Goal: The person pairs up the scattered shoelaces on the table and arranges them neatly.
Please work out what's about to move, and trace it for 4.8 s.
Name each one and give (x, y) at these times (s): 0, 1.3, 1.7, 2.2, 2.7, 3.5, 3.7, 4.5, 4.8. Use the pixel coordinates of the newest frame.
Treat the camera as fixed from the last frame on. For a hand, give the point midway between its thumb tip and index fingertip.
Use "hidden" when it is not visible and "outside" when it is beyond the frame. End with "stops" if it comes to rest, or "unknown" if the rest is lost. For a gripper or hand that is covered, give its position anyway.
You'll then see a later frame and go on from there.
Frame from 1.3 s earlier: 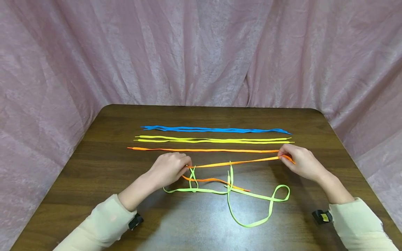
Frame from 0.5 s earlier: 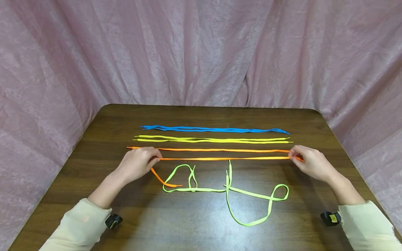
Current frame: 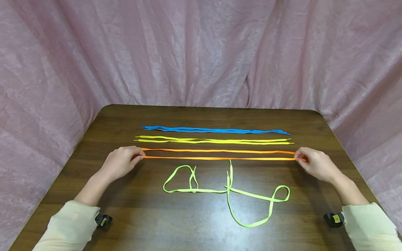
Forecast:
left hand: (143, 157) (129, 151) (129, 148) (132, 148) (133, 149) (141, 147) (147, 149) (172, 169) (176, 179)
right hand: (294, 159) (295, 156) (293, 153) (292, 153) (291, 153) (280, 149) (272, 149) (233, 168) (230, 173)

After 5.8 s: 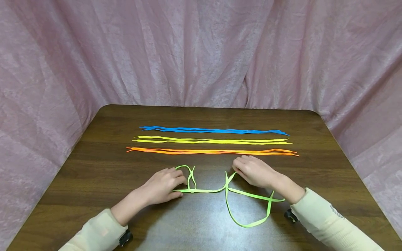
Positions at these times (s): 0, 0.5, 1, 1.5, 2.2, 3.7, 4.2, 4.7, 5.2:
neon green shoelace: (177, 190) (181, 192) (181, 182) (192, 170) (204, 161) (209, 160) stops
left hand: (182, 189) (176, 190) (175, 184) (166, 175) (147, 166) (125, 159) (126, 158) (127, 159) (145, 155)
right hand: (235, 171) (237, 162) (249, 161) (266, 158) (281, 156) (291, 162) (290, 162) (289, 162) (279, 163)

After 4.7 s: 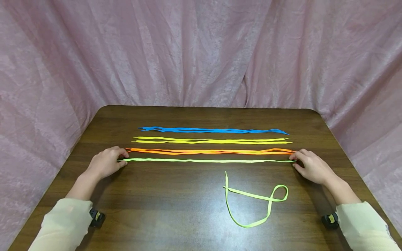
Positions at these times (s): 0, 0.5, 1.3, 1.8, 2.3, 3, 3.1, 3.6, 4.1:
left hand: (126, 160) (144, 156) (182, 165) (200, 170) (213, 173) (225, 183) (226, 184) (217, 183) (201, 174)
right hand: (289, 162) (279, 163) (245, 181) (231, 192) (233, 189) (248, 171) (248, 171) (249, 170) (258, 164)

